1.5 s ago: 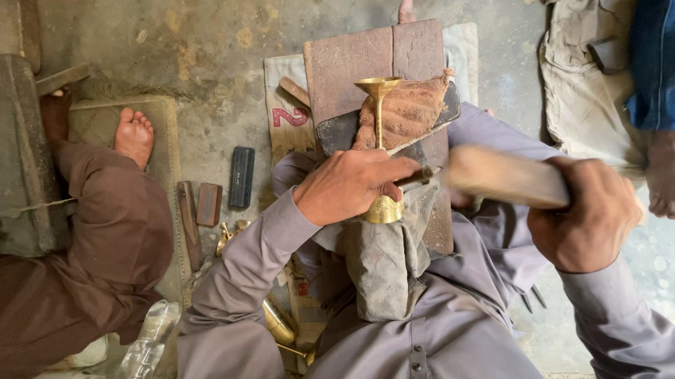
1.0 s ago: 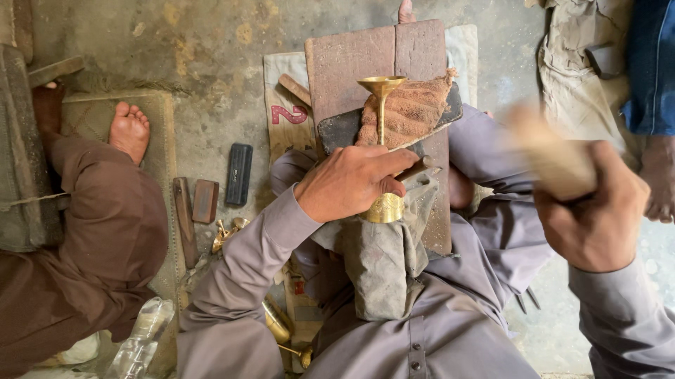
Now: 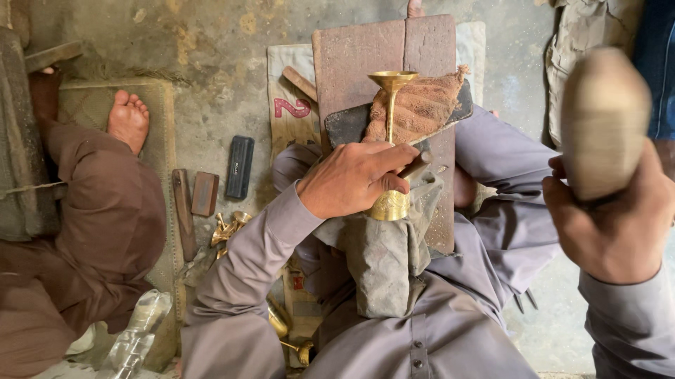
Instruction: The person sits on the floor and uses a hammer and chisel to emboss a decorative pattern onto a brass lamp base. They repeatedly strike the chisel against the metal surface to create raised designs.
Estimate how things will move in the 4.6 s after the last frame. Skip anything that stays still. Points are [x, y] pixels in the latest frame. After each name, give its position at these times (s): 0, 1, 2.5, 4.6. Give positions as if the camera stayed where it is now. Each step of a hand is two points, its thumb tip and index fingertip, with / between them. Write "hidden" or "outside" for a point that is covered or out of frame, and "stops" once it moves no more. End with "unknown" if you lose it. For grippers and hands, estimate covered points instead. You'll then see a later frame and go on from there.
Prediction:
wooden mallet stick: [605, 132] [596, 209] [589, 229] [650, 232]
small metal chisel: [413, 168] [354, 171] [369, 184] [361, 196]
left hand: [412, 186]/[412, 156] [356, 182]/[351, 160] [379, 192]/[374, 173] [376, 218]/[366, 192]
right hand: [553, 174]/[583, 143] [559, 246]/[581, 233] [548, 265]/[566, 245] [565, 193]/[574, 173]

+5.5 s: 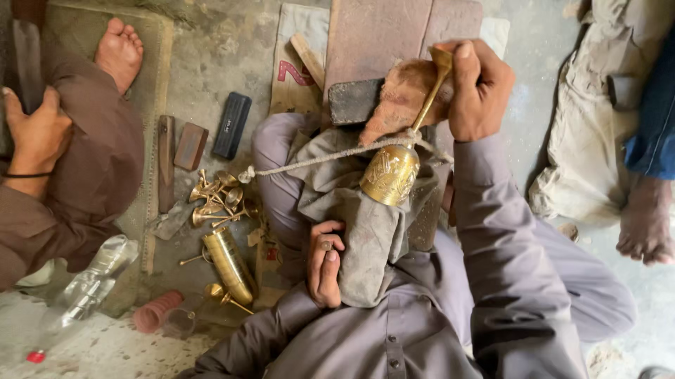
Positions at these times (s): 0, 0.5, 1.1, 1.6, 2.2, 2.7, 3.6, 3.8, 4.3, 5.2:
wooden mallet stick: [503, 213] [446, 196] [446, 196] [485, 161] [620, 145] [536, 190] [585, 156] [533, 149] [524, 172] [537, 163]
small metal chisel: [326, 247] [338, 232] [330, 209] [383, 128] [441, 138] [439, 148] [433, 135] [430, 137] [428, 144] [431, 129]
left hand: [333, 251]/[344, 242] [347, 237]/[353, 235] [337, 208]/[335, 202] [397, 155]/[392, 119] [436, 161]/[437, 133] [429, 172]/[443, 142] [428, 163]/[430, 134] [429, 162]/[431, 133] [428, 170]/[437, 136] [433, 159]/[423, 134]
right hand: [470, 47]/[447, 50] [424, 52]/[424, 63] [532, 80]/[533, 61] [467, 167]/[476, 168] [566, 186]/[585, 166] [598, 203]/[598, 163] [600, 197]/[598, 150] [599, 183]/[596, 134] [609, 198]/[605, 149] [610, 194]/[615, 147]

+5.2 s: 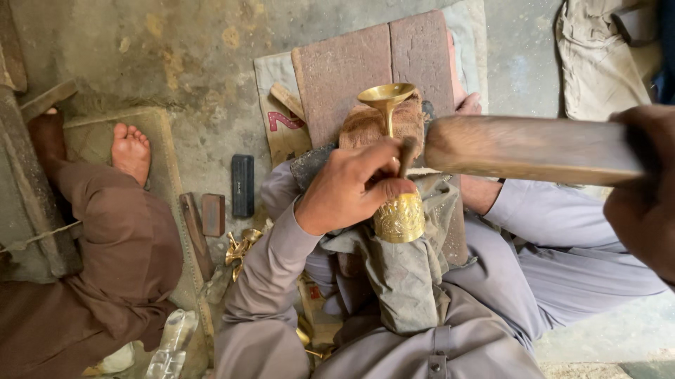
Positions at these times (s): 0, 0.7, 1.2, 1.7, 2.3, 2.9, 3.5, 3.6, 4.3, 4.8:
wooden mallet stick: [538, 149] [503, 79] [523, 122] [567, 66] [495, 86] [488, 127] [558, 200] [613, 169] [646, 239] [609, 185]
small metal chisel: [406, 158] [391, 165] [370, 168] [385, 174] [387, 173] [388, 179] [340, 179] [326, 171] [415, 67] [411, 155]
left hand: [415, 190]/[400, 163] [410, 188]/[381, 176] [398, 191]/[382, 177] [405, 195]/[385, 182] [406, 196]/[390, 181] [405, 196]/[391, 179] [365, 185]/[356, 177] [353, 177]/[343, 167] [409, 94]/[397, 75] [420, 185]/[403, 155]
right hand: [625, 174]/[616, 124] [575, 104]/[562, 57] [618, 143]/[586, 93] [581, 128]/[561, 86] [580, 105]/[553, 56] [588, 119]/[556, 77] [587, 212]/[602, 161] [569, 231]/[605, 185] [603, 275]/[634, 278] [576, 225]/[598, 211]

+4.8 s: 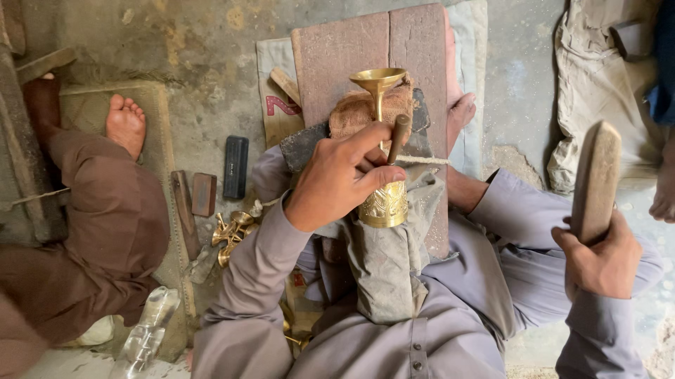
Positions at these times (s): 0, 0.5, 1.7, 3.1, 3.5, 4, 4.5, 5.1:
wooden mallet stick: [594, 195] [569, 69] [526, 109] [591, 80] [549, 115] [501, 132] [585, 129] [495, 119]
small metal chisel: [397, 141] [409, 138] [413, 142] [415, 147] [408, 143] [414, 153] [390, 141] [398, 156]
left hand: [403, 172]/[389, 141] [411, 171]/[399, 143] [414, 176]/[402, 145] [410, 181]/[407, 145] [412, 177]/[400, 145] [416, 185]/[403, 154] [409, 172]/[385, 154] [413, 178]/[400, 153]
right hand: [560, 232]/[582, 220] [551, 133]/[584, 98] [567, 132]/[567, 92] [549, 146]/[564, 99] [557, 137]/[577, 102] [568, 155]/[559, 121] [592, 164]/[619, 133] [581, 135]/[581, 97]

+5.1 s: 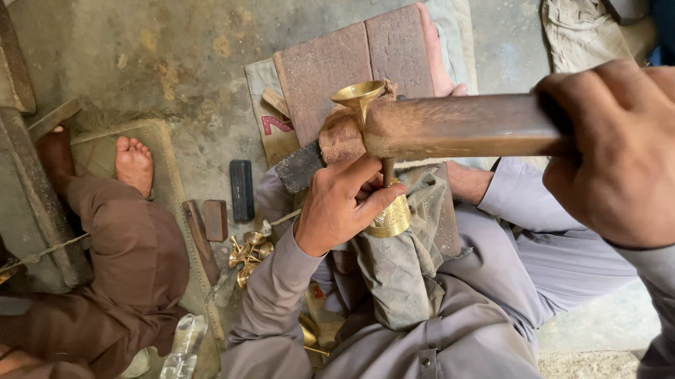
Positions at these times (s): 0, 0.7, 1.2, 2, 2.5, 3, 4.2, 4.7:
wooden mallet stick: [475, 126] [498, 136] [515, 203] [477, 235] [519, 207] [484, 231] [568, 156] [567, 199]
small metal chisel: [387, 172] [387, 171] [296, 118] [347, 80] [347, 89] [345, 90] [430, 188] [437, 188]
engraved brass goblet-shaped lamp base: [377, 168] [377, 168] [377, 168] [369, 176] [369, 182] [369, 184] [374, 175] [374, 175]
left hand: [404, 191]/[388, 168] [399, 194]/[385, 172] [325, 135]/[310, 109] [359, 104]/[350, 102] [359, 107]/[351, 105] [359, 110]/[352, 104] [433, 208]/[421, 185] [438, 209]/[432, 180]
right hand: [563, 132]/[554, 96] [585, 155]/[575, 115] [526, 211]/[513, 182] [500, 226]/[486, 206] [521, 218]/[509, 190] [502, 237]/[489, 208] [569, 207]/[595, 174] [594, 218]/[590, 183]

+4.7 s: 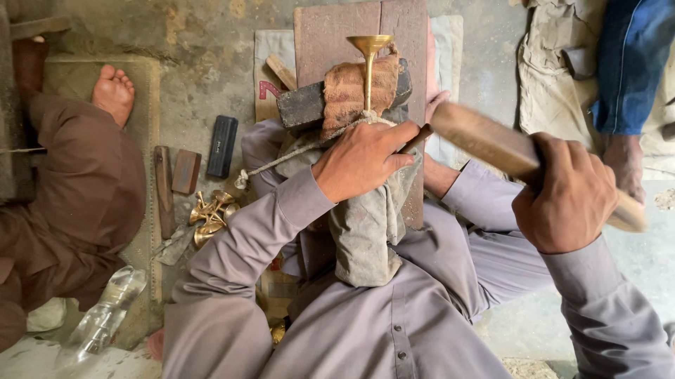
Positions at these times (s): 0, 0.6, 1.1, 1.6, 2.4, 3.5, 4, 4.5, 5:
wooden mallet stick: [517, 158] [519, 160] [531, 148] [556, 129] [585, 128] [533, 158] [551, 148] [594, 124] [534, 164]
small metal chisel: [416, 140] [421, 142] [427, 141] [428, 145] [431, 149] [432, 158] [441, 162] [446, 164] [426, 167]
left hand: [413, 161]/[413, 132] [418, 162]/[415, 134] [421, 164]/[418, 137] [423, 163]/[417, 141] [423, 175]/[423, 147] [424, 182]/[428, 152] [435, 188]/[438, 157] [439, 188]/[437, 163] [423, 190]/[425, 162]
right hand: [534, 177]/[536, 141] [546, 176]/[538, 145] [541, 175]/[550, 137] [546, 180]/[565, 147] [541, 183]/[569, 151] [578, 187]/[586, 155] [567, 187]/[570, 145] [569, 187]/[585, 155] [594, 188]/[590, 159]

